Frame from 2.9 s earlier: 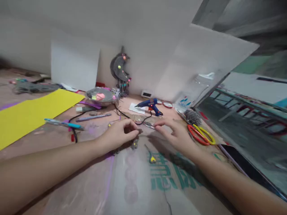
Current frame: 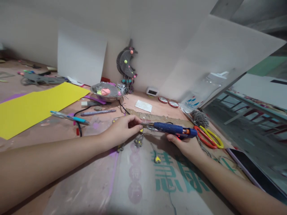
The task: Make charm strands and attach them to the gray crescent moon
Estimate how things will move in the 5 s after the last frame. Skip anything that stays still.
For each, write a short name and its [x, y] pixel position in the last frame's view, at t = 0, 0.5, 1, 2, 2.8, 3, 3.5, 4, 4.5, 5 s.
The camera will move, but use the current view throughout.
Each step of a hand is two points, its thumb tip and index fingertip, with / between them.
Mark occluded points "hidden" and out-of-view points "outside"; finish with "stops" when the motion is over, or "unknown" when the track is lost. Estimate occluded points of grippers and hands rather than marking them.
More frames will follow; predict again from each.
blue hot glue gun: [174, 130] [173, 130] [173, 129] [173, 129] [173, 128] [183, 121] [165, 100] [156, 102] stops
short gray strand with yellow heart: [157, 158] [157, 158] [157, 158] [157, 158] [157, 158] [157, 158] [157, 158] [157, 158] [157, 158] [154, 139]
right hand: [166, 134]/[168, 135] [166, 134]/[167, 135] [167, 133]/[168, 135] [167, 133]/[168, 135] [167, 132]/[171, 138] [176, 125]/[174, 134] [162, 104]/[163, 106] [161, 105]/[163, 104] [158, 165]/[163, 154] [157, 136]/[155, 140]

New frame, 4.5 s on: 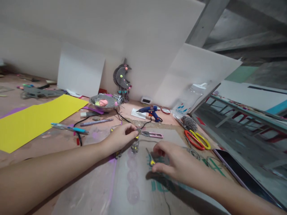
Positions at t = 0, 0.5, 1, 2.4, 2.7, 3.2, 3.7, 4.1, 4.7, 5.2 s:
short gray strand with yellow heart: [152, 162] [147, 144] [148, 142] [143, 142] [143, 140] stops
left hand: [138, 132]/[136, 134] [138, 135]/[137, 135] [137, 135]/[139, 134] [137, 137]/[139, 136] [138, 137]/[140, 137] [140, 138]/[139, 138] [138, 137]/[143, 135] [138, 138]/[140, 137] stops
right hand: [152, 168]/[156, 157] [150, 141]/[149, 145] [150, 138]/[146, 139] [147, 141]/[143, 144] [147, 140]/[144, 141] [146, 140]/[145, 140] stops

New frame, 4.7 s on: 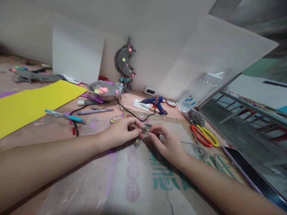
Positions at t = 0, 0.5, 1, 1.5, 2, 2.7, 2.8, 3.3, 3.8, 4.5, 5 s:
short gray strand with yellow heart: [145, 131] [145, 131] [145, 132] [147, 130] [147, 130] [147, 131] [147, 131] [147, 131] [150, 132] [154, 134] hidden
gray yarn strand with several yellow charms: [137, 141] [137, 141] [137, 141] [137, 141] [138, 142] [138, 143] [138, 143] [138, 142] [146, 135] [138, 142] [139, 140]
left hand: [142, 131]/[143, 131] [142, 132]/[142, 131] [142, 132]/[143, 132] [142, 129]/[142, 128] [143, 132]/[142, 132] [143, 132]/[144, 132] [144, 132]/[144, 133] [143, 133]/[144, 135] [144, 136]/[144, 138] [142, 132]/[145, 133] [143, 129]/[141, 132]
right hand: [150, 133]/[150, 133] [150, 134]/[151, 133] [151, 133]/[151, 132] [145, 135]/[147, 122] [145, 133]/[145, 134] [145, 134]/[146, 136] [144, 135]/[146, 136] [150, 129]/[149, 130] [148, 131]/[151, 132] [158, 125]/[150, 129] [160, 126]/[155, 122]

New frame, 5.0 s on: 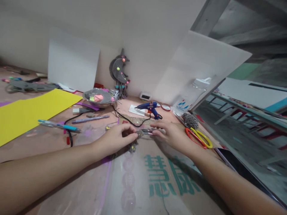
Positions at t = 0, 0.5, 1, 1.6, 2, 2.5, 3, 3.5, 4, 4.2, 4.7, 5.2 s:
gray yarn strand with several yellow charms: [134, 146] [133, 146] [135, 144] [134, 145] [134, 146] [134, 146] [134, 145] [133, 146] [141, 144] [142, 143] [140, 146] [141, 145]
pink utility knife: [146, 132] [150, 128] [154, 122] [146, 134] [145, 135] [144, 135] [150, 130] [151, 122] [145, 128] stops
left hand: [137, 135]/[136, 137] [136, 136]/[135, 137] [135, 138]/[135, 139] [133, 137]/[133, 138] [133, 138]/[134, 139] [134, 139]/[133, 140] [134, 136]/[134, 138] [137, 136]/[138, 138] [139, 140]/[141, 141] [139, 142]/[139, 143] [134, 146]/[137, 146] [138, 147]/[142, 143]
right hand: [154, 131]/[150, 127] [153, 129]/[151, 131] [158, 128]/[148, 120] [150, 136]/[144, 127] [150, 136]/[142, 128] [149, 136]/[142, 129] [153, 132]/[146, 123] [155, 126]/[150, 118] [143, 152]/[137, 138] [144, 144]/[144, 142] [148, 134]/[149, 135] [148, 136]/[148, 136]

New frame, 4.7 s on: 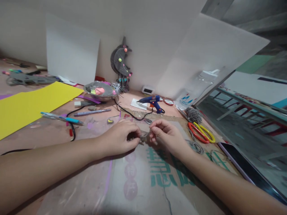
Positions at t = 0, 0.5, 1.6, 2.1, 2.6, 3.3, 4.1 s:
gray yarn strand with several yellow charms: [143, 139] [144, 138] [143, 137] [142, 135] [138, 134] stops
left hand: [137, 139]/[140, 139] [141, 139]/[144, 136] [140, 135]/[145, 127] [141, 134]/[145, 115] [137, 123]/[140, 123] [132, 123]/[133, 128] [140, 128]/[138, 128]
right hand: [151, 127]/[152, 128] [151, 129]/[151, 129] [153, 128]/[152, 128] [145, 137]/[145, 123] [149, 131]/[149, 120] [148, 132]/[148, 121] [148, 132]/[147, 122]

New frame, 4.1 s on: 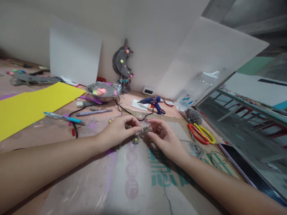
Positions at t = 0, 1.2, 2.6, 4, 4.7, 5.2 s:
left hand: [141, 128]/[139, 129] [137, 124]/[136, 122] [141, 130]/[142, 131] [142, 132]/[143, 132] [141, 131]/[141, 133] [141, 132]/[141, 132]
right hand: [149, 132]/[148, 123] [149, 133]/[147, 123] [151, 133]/[151, 120] [147, 136]/[144, 124] [159, 122]/[156, 117] [155, 124]/[151, 124]

